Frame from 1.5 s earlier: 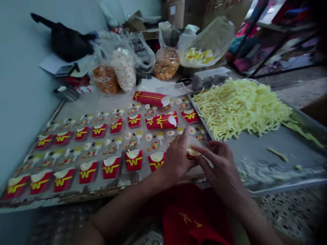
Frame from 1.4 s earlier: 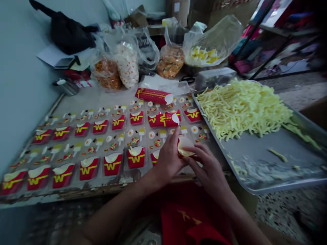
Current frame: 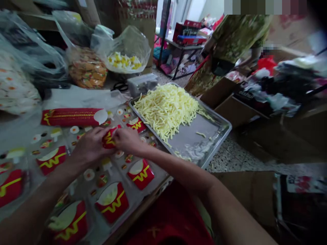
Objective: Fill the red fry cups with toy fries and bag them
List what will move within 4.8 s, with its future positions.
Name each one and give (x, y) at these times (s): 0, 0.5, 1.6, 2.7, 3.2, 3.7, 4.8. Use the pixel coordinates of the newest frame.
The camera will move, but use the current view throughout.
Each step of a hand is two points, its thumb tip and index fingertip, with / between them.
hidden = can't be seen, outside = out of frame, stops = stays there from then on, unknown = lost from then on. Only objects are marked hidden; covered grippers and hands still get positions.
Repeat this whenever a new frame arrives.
red fry cup: (109, 138) (113, 146) (168, 145) (179, 139) (180, 137) (201, 123) (189, 136)
left hand: (117, 145)/(113, 129) (124, 153)/(114, 132) (176, 155)/(174, 130) (182, 147)/(184, 124) (186, 146)/(181, 124) (206, 134)/(205, 114) (192, 144)/(190, 124)
right hand: (117, 137)/(118, 138) (142, 166)/(142, 164) (207, 126)/(204, 117) (197, 130)/(195, 131) (203, 126)/(201, 125) (207, 123)/(203, 124) (202, 133)/(201, 132)

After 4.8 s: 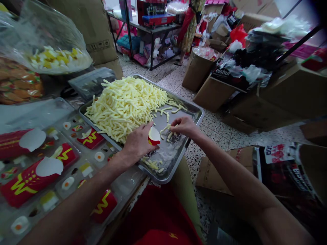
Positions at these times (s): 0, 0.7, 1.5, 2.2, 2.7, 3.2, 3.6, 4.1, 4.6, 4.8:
red fry cup: (154, 137) (149, 138) (150, 144) (148, 135) (141, 140) (141, 143) (148, 139) (148, 134) (135, 149) (126, 154)
left hand: (158, 146)/(152, 122) (157, 147)/(150, 124) (152, 147)/(150, 129) (154, 141)/(148, 119) (149, 147)/(141, 123) (146, 150)/(141, 126) (153, 146)/(147, 123) (152, 141)/(145, 123) (139, 152)/(129, 131) (132, 159)/(120, 139)
right hand: (169, 130)/(169, 129) (158, 124)/(157, 125) (153, 142)/(149, 141) (166, 117)/(165, 111) (166, 114)/(166, 114) (167, 118)/(158, 114) (170, 119)/(167, 118) (151, 128)/(153, 128) (133, 151)/(140, 156) (123, 158)/(127, 156)

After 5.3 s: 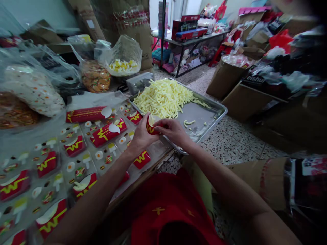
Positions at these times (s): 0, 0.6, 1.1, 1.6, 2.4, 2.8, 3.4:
red fry cup: (152, 125) (161, 145) (157, 146) stops
short stack of red fry cups: (105, 134) (105, 134) (105, 134) (105, 132) outside outside outside
long stack of red fry cups: (88, 114) (88, 114) (88, 114) (88, 118) (71, 112) (41, 125) (38, 123)
left hand: (160, 135)/(152, 114) (162, 159)/(152, 140) (146, 148)/(138, 135) (110, 140)/(106, 123) outside (6, 139)/outside (102, 102)/(97, 97)
right hand: (155, 130)/(153, 128) (159, 141)/(159, 144) (163, 140)/(158, 141) (99, 120)/(95, 108) (83, 109)/(75, 101) (64, 120)/(56, 113) (110, 91)/(116, 96)

